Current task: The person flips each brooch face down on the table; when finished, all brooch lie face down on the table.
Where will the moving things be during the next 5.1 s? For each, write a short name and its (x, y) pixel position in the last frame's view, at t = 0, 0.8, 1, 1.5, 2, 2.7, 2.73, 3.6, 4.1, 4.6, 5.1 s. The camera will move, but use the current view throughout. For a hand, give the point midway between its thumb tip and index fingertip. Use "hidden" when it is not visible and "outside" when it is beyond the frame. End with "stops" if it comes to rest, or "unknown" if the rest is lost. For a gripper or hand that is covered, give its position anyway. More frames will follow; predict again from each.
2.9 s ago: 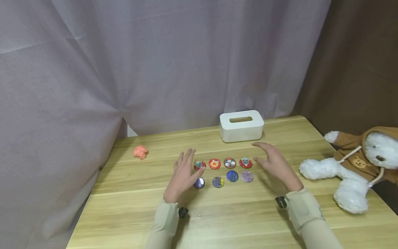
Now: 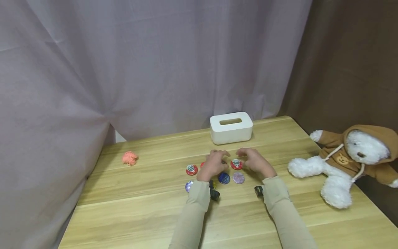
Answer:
left hand: (236, 160) (238, 166) (238, 166) (238, 165) (237, 161) (239, 161) (239, 161) (237, 165) (237, 162) (228, 161) (225, 166)
right hand: (247, 159) (246, 165) (245, 165) (244, 163) (246, 161) (247, 162) (246, 162) (244, 164) (243, 159) (235, 160) (232, 166)

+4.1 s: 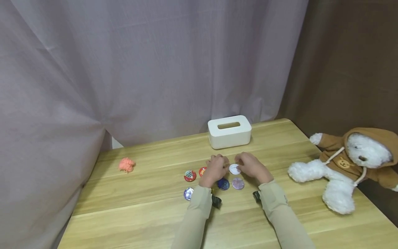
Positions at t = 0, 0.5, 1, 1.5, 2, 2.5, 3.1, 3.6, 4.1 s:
left hand: (236, 166) (227, 165) (224, 171) (223, 172) (223, 170) (221, 166) (222, 167) stops
right hand: (242, 163) (234, 165) (231, 171) (230, 171) (231, 169) (230, 166) (231, 166) (229, 168) (230, 169)

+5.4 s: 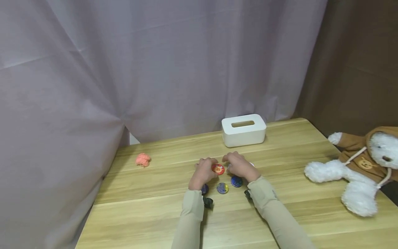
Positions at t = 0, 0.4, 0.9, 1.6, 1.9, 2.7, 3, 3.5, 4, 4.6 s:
left hand: (224, 169) (222, 172) (221, 172) (220, 170) (221, 168) (221, 167) (222, 168) (222, 169) (221, 166) (212, 161)
right hand: (232, 166) (229, 170) (229, 171) (229, 168) (229, 166) (228, 165) (227, 168) (228, 168) (228, 164) (221, 161)

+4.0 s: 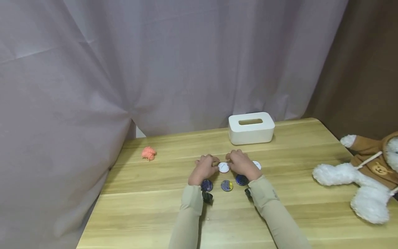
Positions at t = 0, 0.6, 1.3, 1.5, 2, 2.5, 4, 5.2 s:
left hand: (226, 164) (217, 158) (209, 166) (209, 167) (210, 170) (209, 171) (211, 168) (210, 162)
right hand: (233, 162) (226, 158) (219, 167) (219, 169) (217, 170) (217, 170) (220, 163) (216, 162)

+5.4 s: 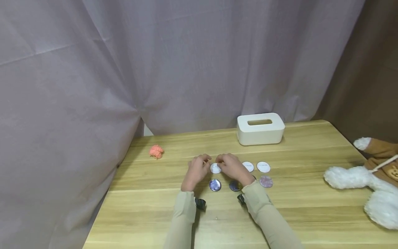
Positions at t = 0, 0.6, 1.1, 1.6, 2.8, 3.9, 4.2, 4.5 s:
left hand: (217, 161) (215, 167) (213, 183) (217, 188) (218, 182) (219, 185) (220, 185) (224, 181)
right hand: (224, 163) (226, 173) (227, 184) (227, 187) (226, 180) (227, 184) (227, 183) (231, 181)

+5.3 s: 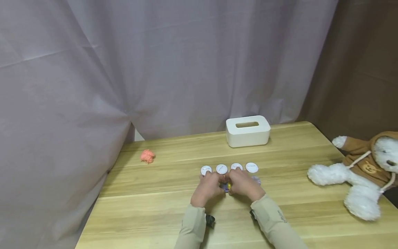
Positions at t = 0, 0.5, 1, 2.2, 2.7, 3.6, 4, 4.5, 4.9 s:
left hand: (231, 187) (229, 189) (229, 185) (223, 187) (226, 186) (241, 184) (241, 184) (240, 181) (240, 180)
right hand: (235, 189) (236, 189) (234, 184) (233, 185) (235, 181) (248, 184) (249, 184) (248, 183) (249, 180)

